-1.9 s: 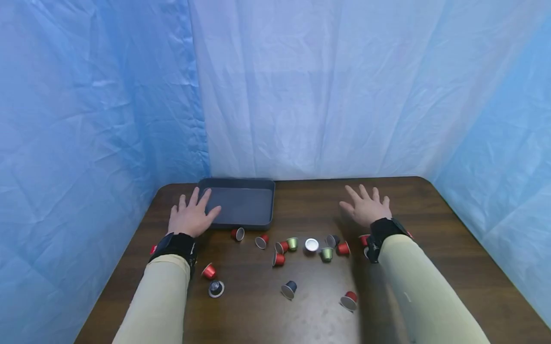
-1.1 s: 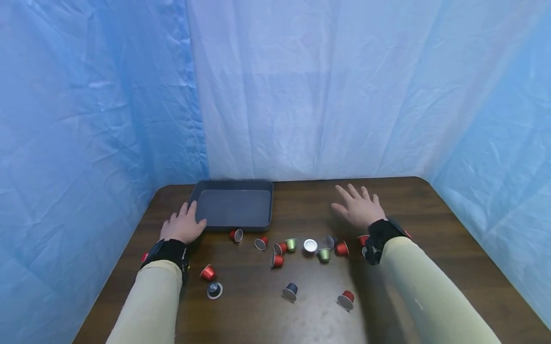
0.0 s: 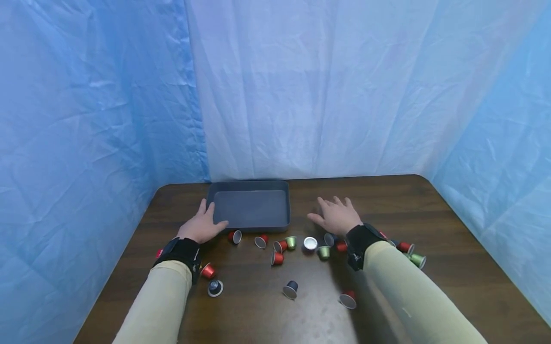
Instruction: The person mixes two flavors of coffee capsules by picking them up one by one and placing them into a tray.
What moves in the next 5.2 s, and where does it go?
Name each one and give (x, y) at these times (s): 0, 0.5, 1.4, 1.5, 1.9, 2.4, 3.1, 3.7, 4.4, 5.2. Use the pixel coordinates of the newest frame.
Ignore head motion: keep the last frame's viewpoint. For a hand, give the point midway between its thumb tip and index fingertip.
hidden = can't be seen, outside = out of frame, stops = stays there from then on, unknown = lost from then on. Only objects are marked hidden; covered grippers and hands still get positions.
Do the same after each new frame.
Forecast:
dark gray tray: (249, 204) (260, 206) (271, 208) (272, 209) (273, 212) (274, 217) (280, 221) (287, 226) stops
left hand: (218, 212) (229, 213) (233, 209) (231, 207) (226, 214) (227, 220) (233, 230) (241, 239) stops
right hand: (311, 207) (304, 214) (311, 223) (311, 223) (315, 226) (316, 229) (324, 232) (332, 237) (335, 234) (392, 231)

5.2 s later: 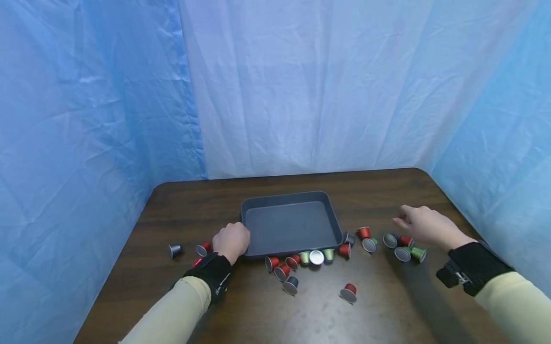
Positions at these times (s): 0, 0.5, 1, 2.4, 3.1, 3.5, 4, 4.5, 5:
red coffee capsule: (405, 241) (405, 241) (406, 240) (358, 204) (319, 203) (310, 208) (310, 212) (313, 214) (318, 222)
right hand: (393, 225) (404, 239) (401, 242) (352, 210) (314, 208) (306, 215) (306, 218) (308, 220) (314, 225)

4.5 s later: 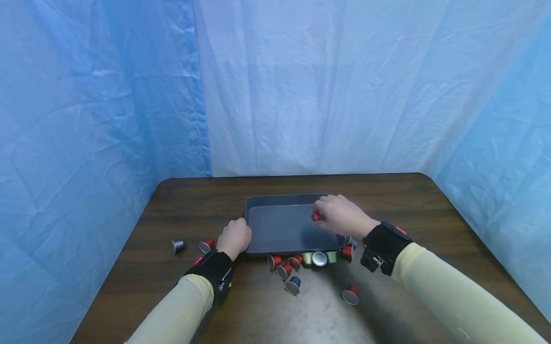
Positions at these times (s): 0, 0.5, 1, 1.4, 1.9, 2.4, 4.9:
red coffee capsule: (318, 216) (322, 224) (330, 232) (331, 238) stops
right hand: (312, 221) (318, 227) (325, 235) (325, 239) (325, 239) (338, 220) (414, 257)

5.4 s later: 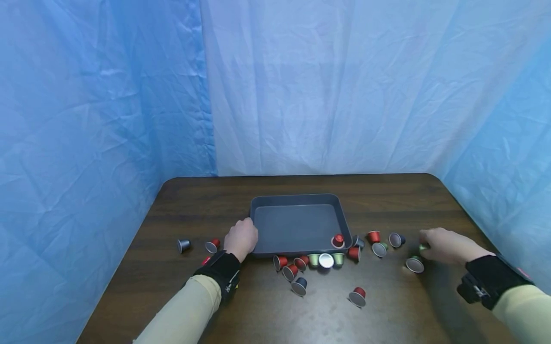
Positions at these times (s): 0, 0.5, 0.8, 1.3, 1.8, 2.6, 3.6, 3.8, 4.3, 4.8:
green coffee capsule: (416, 242) (405, 228) (390, 222) (373, 218) (363, 218) (347, 218) (329, 230) (327, 233) (325, 239) (325, 241)

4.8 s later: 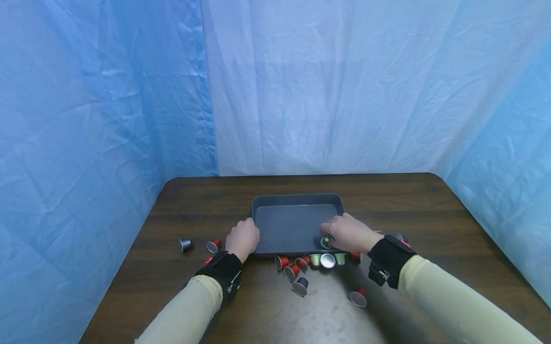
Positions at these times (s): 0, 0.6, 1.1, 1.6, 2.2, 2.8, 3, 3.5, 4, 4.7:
red coffee capsule: (375, 238) (375, 238) (375, 238) (375, 238) (375, 238) (375, 238) (375, 238) (375, 234) (373, 233) (370, 225)
right hand: (322, 240) (322, 241) (326, 233) (343, 227) (362, 226) (370, 234) (369, 237) (369, 240) (366, 239) (364, 229)

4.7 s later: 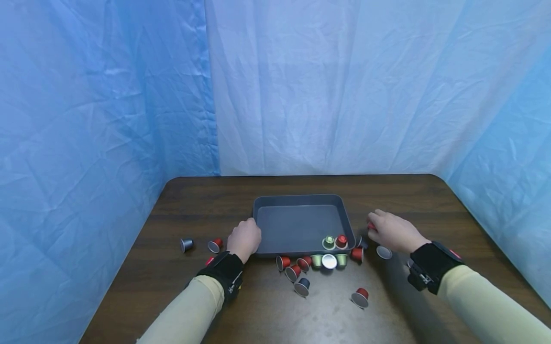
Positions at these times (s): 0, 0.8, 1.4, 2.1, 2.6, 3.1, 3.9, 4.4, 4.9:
red coffee capsule: (372, 226) (369, 221) (368, 219) (362, 219) (352, 217) (343, 218) (326, 223) (319, 229) (317, 235)
right hand: (365, 230) (363, 224) (360, 223) (356, 223) (348, 221) (338, 221) (322, 225) (315, 232) (313, 236)

